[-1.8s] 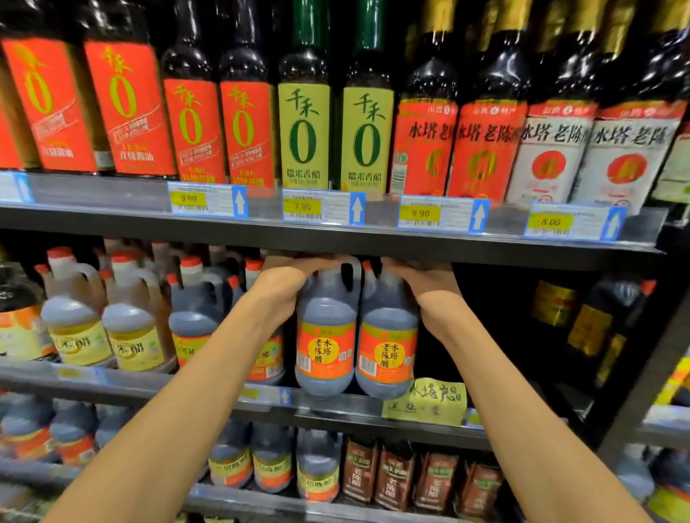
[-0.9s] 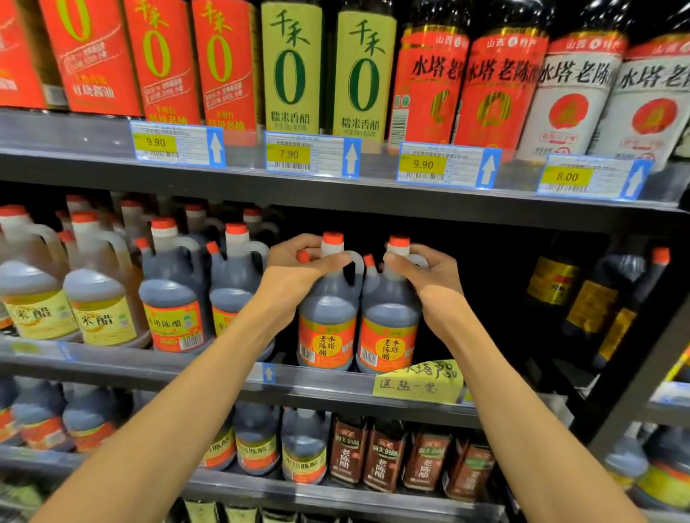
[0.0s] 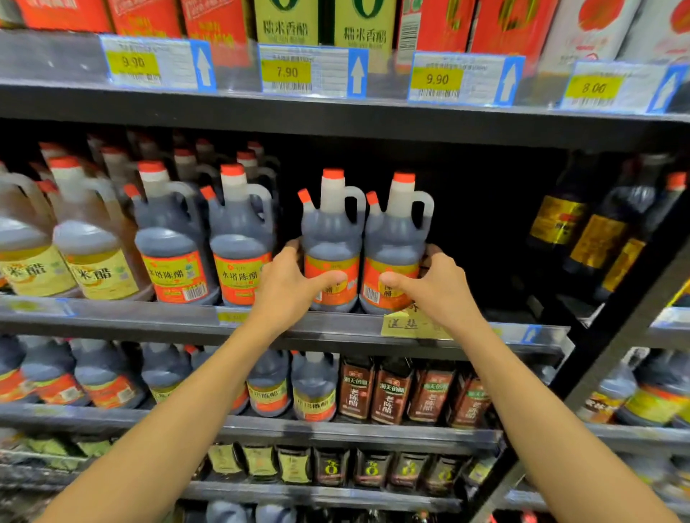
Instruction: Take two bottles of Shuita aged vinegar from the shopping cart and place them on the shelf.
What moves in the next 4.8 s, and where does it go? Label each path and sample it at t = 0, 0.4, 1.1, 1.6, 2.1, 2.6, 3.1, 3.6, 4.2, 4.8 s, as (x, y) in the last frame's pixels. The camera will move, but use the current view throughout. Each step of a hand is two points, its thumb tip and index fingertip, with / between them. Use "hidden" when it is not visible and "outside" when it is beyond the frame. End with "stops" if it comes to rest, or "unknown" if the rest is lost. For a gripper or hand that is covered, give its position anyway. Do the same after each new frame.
dark vinegar jug with orange label and red cap: (332, 250) (331, 235) (333, 221) (329, 212) (325, 203) (326, 199) (326, 195) stops
dark vinegar jug with orange label and red cap: (392, 253) (387, 239) (382, 223) (374, 214) (367, 206) (366, 202) (367, 199) (367, 197) stops
left hand: (348, 271)/(316, 241) (346, 254)/(319, 229) (350, 241)/(320, 219) (342, 232)/(315, 214) (338, 221)/(305, 209) (335, 217)/(310, 213) (336, 212)/(313, 213) (333, 211)/(313, 208) (333, 211)/(314, 211) (334, 211)/(313, 215)
right hand: (380, 275)/(406, 250) (371, 260)/(398, 236) (369, 242)/(389, 225) (364, 232)/(384, 217) (353, 218)/(373, 209) (353, 212)/(372, 205) (356, 213)/(374, 203) (355, 210)/(372, 200) (363, 210)/(379, 200) (363, 212)/(378, 201)

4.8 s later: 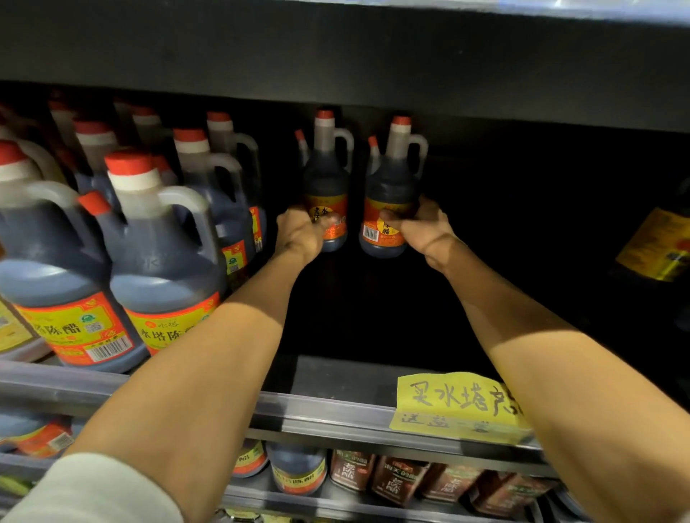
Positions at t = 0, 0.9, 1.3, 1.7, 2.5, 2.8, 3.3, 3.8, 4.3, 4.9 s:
left hand: (335, 213)/(309, 215) (348, 258)/(315, 229) (340, 317)/(308, 255) outside/(23, 412) unknown
right hand: (375, 215)/(396, 198) (387, 244)/(407, 228) (391, 298)/(433, 255) outside/(352, 376) unknown

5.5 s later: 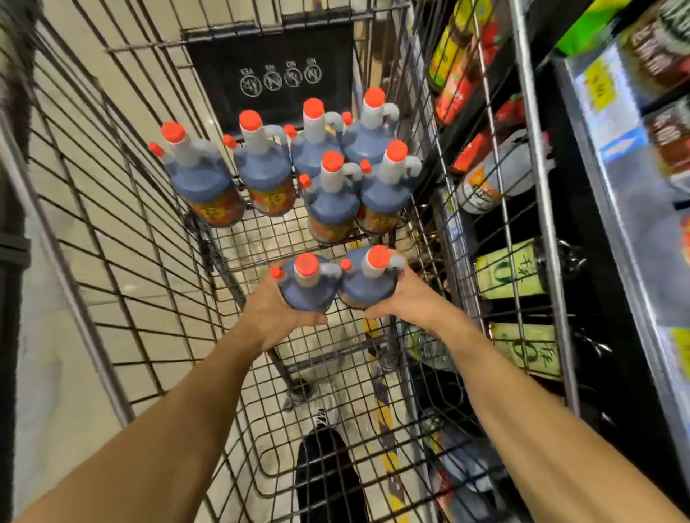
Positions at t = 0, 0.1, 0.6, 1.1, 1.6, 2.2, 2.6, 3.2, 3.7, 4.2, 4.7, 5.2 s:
dark vinegar jug with orange label and red cap: (307, 286) (308, 285) (317, 262) (330, 151) hidden hidden hidden hidden hidden hidden hidden hidden
dark vinegar jug with orange label and red cap: (369, 278) (369, 277) (387, 258) outside hidden hidden hidden hidden hidden hidden hidden hidden
left hand: (330, 323)/(307, 274) (328, 323)/(307, 278) (333, 298)/(312, 241) unknown
right hand: (368, 319)/(367, 263) (367, 319)/(367, 266) (375, 295)/(385, 242) unknown

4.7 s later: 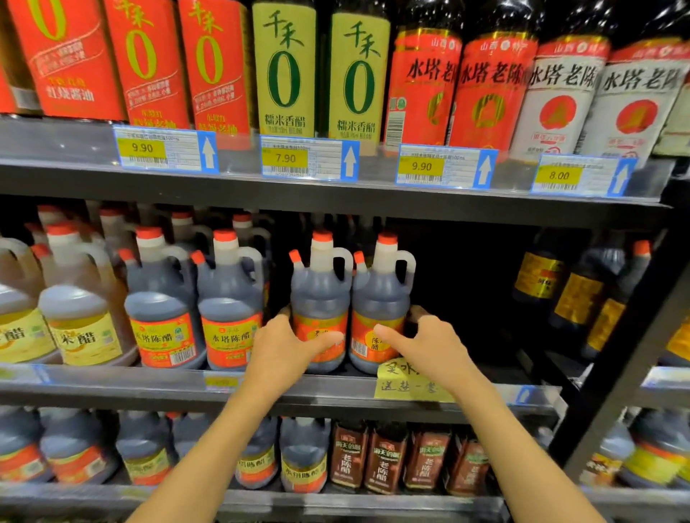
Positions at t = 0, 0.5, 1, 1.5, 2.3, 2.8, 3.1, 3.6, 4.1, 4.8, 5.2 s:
dark vinegar jug with orange label and red cap: (320, 307) (319, 302) (318, 284) (318, 276) (317, 268) (316, 265) (316, 264) (317, 265) (315, 267) (237, 303) hidden
dark vinegar jug with orange label and red cap: (379, 311) (377, 305) (373, 287) (368, 280) (367, 271) (368, 268) (366, 267) (368, 266) (365, 270) (311, 306) hidden
left hand: (340, 333)/(307, 323) (336, 327)/(298, 322) (334, 309)/(297, 296) (331, 300)/(303, 287) (332, 291)/(304, 280) (328, 287)/(301, 279) (326, 288)/(302, 279) (327, 287)/(303, 279) (317, 293)/(288, 279) outside unknown
right hand: (373, 328)/(398, 318) (363, 327)/(400, 313) (356, 307)/(393, 296) (354, 298)/(388, 289) (354, 290)/(384, 279) (353, 287)/(384, 279) (353, 288)/(384, 280) (355, 288)/(385, 280) (357, 290)/(389, 281) (6, 496)/(128, 391) outside

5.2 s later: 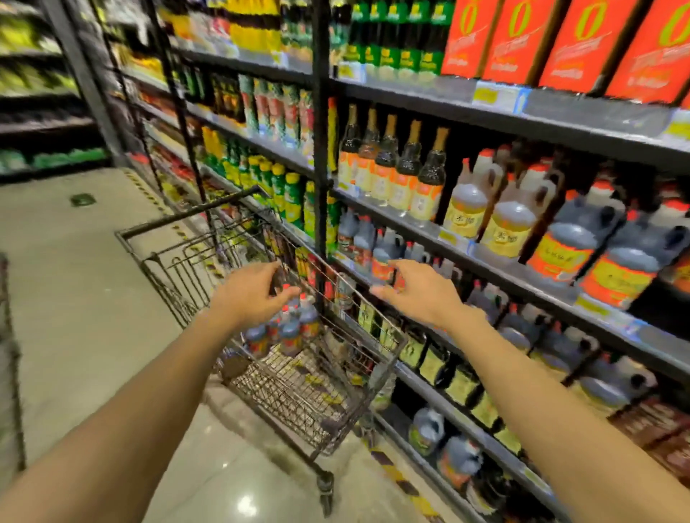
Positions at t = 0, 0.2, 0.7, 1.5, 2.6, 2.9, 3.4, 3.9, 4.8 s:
dark vinegar jug with orange label and red cap: (290, 332) (290, 332) (290, 332) (289, 330) (290, 359) (288, 355) (283, 312) (270, 247) (426, 314)
dark vinegar jug with orange label and red cap: (309, 321) (309, 321) (309, 321) (306, 321) (316, 350) (316, 349) (312, 304) (316, 241) (520, 329)
left hand: (301, 289)/(278, 271) (277, 288)/(251, 278) (282, 285)/(266, 280) (287, 321)/(285, 319) (304, 357)/(287, 351) (303, 356)/(292, 346) (296, 302)/(281, 304) (284, 233)/(276, 242) (457, 333)/(433, 303)
right hand: (371, 285)/(387, 259) (332, 283)/(343, 261) (304, 284)/(302, 271) (307, 308)/(302, 305) (321, 354)/(311, 338) (317, 352)/(311, 341) (310, 304)/(305, 293) (315, 231)/(308, 221) (524, 343)/(517, 301)

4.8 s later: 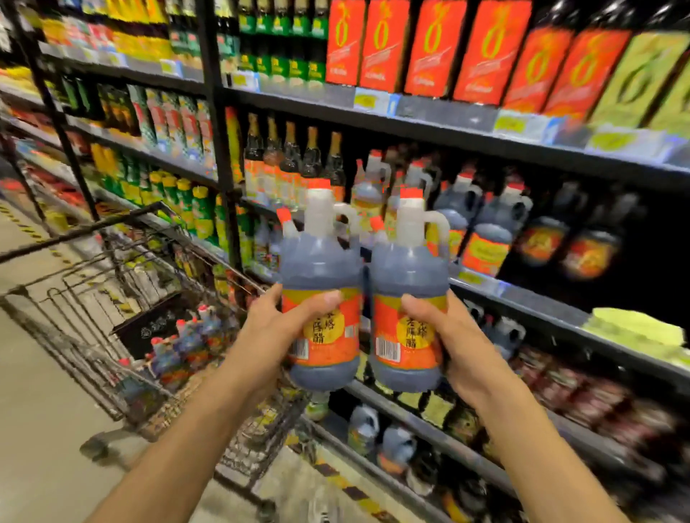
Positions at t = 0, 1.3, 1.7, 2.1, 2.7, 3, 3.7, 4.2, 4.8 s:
dark vinegar jug with orange label and red cap: (320, 295) (661, 289) (666, 271) (660, 273) (656, 276) (651, 275) (657, 268) (663, 263) (667, 258)
dark vinegar jug with orange label and red cap: (409, 300) outside outside outside outside outside outside outside outside
left hand: (338, 303)/(325, 283) outside/(659, 285) (688, 277)/(669, 266) (676, 286)/(663, 266) (678, 299)/(650, 272) (666, 306)/(635, 274) (667, 292)/(631, 270) (671, 286)/(640, 273) (675, 281)/(644, 268)
right hand: (401, 305)/(399, 272) outside outside outside outside outside outside outside outside

